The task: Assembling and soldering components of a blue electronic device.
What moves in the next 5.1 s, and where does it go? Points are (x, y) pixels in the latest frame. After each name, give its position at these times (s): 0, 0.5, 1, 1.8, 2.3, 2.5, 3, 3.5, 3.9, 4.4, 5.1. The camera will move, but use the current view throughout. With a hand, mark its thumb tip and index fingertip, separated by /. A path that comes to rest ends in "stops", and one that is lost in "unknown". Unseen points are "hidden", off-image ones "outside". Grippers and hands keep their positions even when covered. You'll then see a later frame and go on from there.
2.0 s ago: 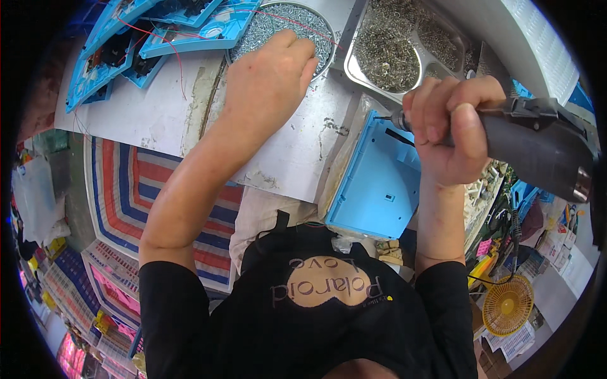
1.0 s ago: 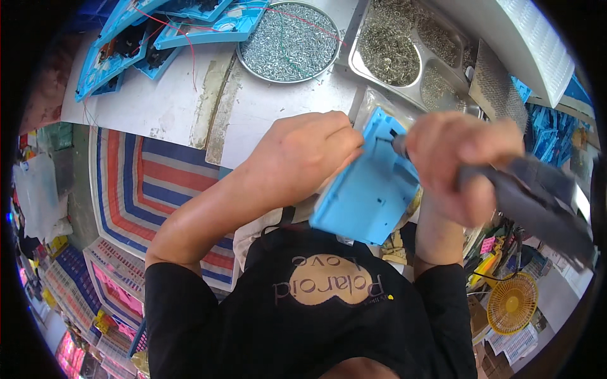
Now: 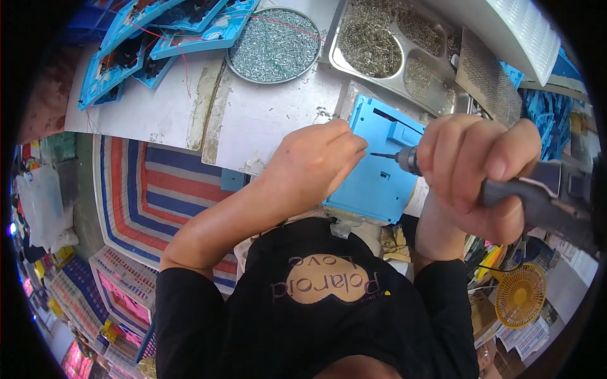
dark grey electric screwdriver: (520, 192) (475, 226) (354, 273) (402, 314) (222, 365) (321, 378) (525, 227) (534, 279) (549, 280) (527, 228) (563, 135)
closed blue plastic device: (377, 161) (377, 161) (377, 161) (377, 161) (381, 156) (385, 155) (377, 161) (376, 161) (373, 156) (369, 163) (199, 227)
left hand: (356, 156)/(359, 149) (346, 176)/(345, 168) (328, 196)/(307, 191) (332, 213)/(328, 195) (326, 215)/(365, 183) (328, 205)/(365, 181) (375, 184)/(398, 171) (384, 173)/(402, 154) (394, 141)/(409, 119) (397, 145)/(408, 125) (186, 216)/(179, 211)
right hand: (515, 223)/(501, 163) (474, 240)/(453, 174) (346, 212)/(366, 185) (433, 295)/(427, 247) (321, 275)/(335, 254) (352, 266)/(367, 241) (476, 182)/(480, 172) (496, 266)/(499, 234) (531, 255)/(538, 221) (467, 177)/(472, 170) (524, 105)/(528, 92)

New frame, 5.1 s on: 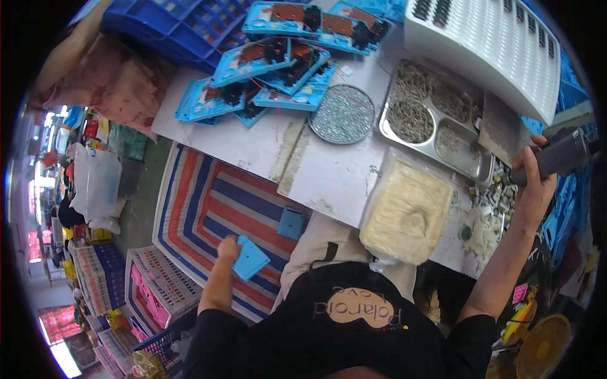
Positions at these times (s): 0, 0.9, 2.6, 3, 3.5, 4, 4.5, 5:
dark grey electric screwdriver: (557, 158) (531, 60) hidden hidden hidden hidden hidden hidden
closed blue plastic device: (249, 258) (264, 225) stops
open blue casing with circuit board and black module: (283, 21) outside (409, 211) stops
small motor with red and green wires: hidden hidden (452, 233) (443, 246) (438, 215) (425, 208) stops
left hand: (241, 245)/(235, 238) (268, 13)/(269, 17) (380, 251)/(385, 244) (413, 211)/(422, 205) (413, 211)/(418, 206) (412, 205)/(417, 198) (391, 203)/(398, 199) (382, 206)/(388, 202)
right hand: (526, 147)/(531, 134) (426, 221)/(421, 200) (444, 236)/(444, 234) (434, 244)/(439, 245) (437, 219)/(440, 212) (428, 210)/(433, 207) (429, 210)/(435, 208) (431, 215)/(434, 210)

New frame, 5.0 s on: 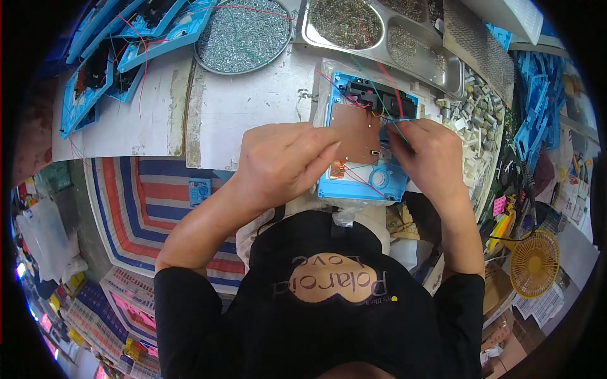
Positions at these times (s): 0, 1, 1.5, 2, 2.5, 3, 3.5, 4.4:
small motor with red and green wires: (387, 133) (383, 137) (384, 138) (384, 140) (380, 139) (387, 138) (383, 135) (399, 145)
left hand: (329, 144)/(337, 139) (344, 167)/(355, 160) (342, 169)/(353, 163) (342, 168)/(352, 162) (340, 167)/(350, 161) (340, 167)/(350, 161) (343, 170)/(346, 164) (343, 127)/(367, 89)
right hand: (395, 139)/(397, 132) (395, 155)/(392, 134) (398, 155)/(391, 135) (395, 152)/(391, 135) (391, 152)/(385, 134) (395, 143)/(397, 134) (381, 140)/(389, 127) (400, 151)/(407, 148)

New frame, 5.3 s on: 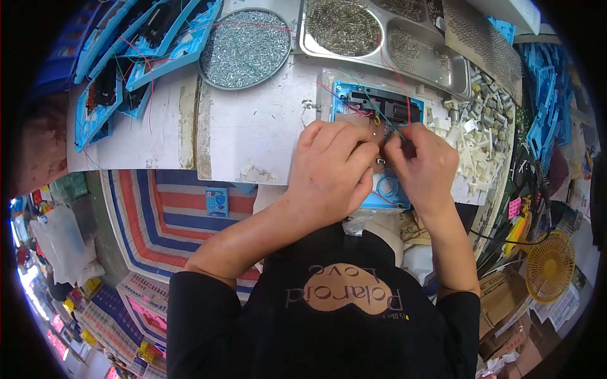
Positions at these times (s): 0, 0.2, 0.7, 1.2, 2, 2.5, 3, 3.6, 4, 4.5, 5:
left hand: (363, 170)/(373, 152) (363, 169)/(373, 151) (363, 169)/(373, 149) (363, 170)/(374, 148) (367, 156)/(383, 133) (378, 137)/(383, 130) (370, 145)/(378, 132) (368, 153)/(380, 138) stops

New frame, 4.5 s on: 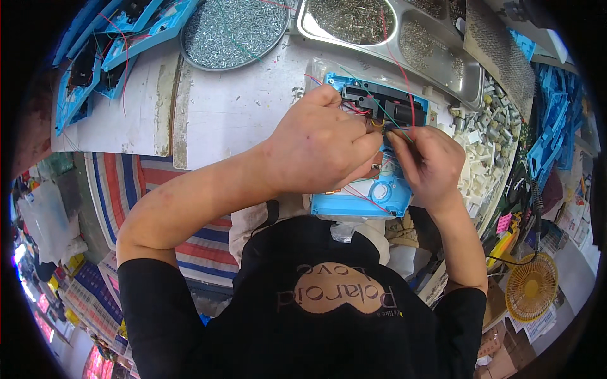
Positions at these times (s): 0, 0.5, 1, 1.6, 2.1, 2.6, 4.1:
left hand: (362, 158)/(376, 141) (362, 157)/(375, 139) (361, 157)/(376, 138) (362, 167)/(377, 151) (301, 129)/(302, 117) unknown
right hand: (391, 138)/(399, 134) (395, 139)/(403, 131) (396, 146)/(402, 142) (402, 164)/(392, 147) (418, 165)/(412, 155) (419, 153)/(419, 148) (418, 156)/(426, 147)

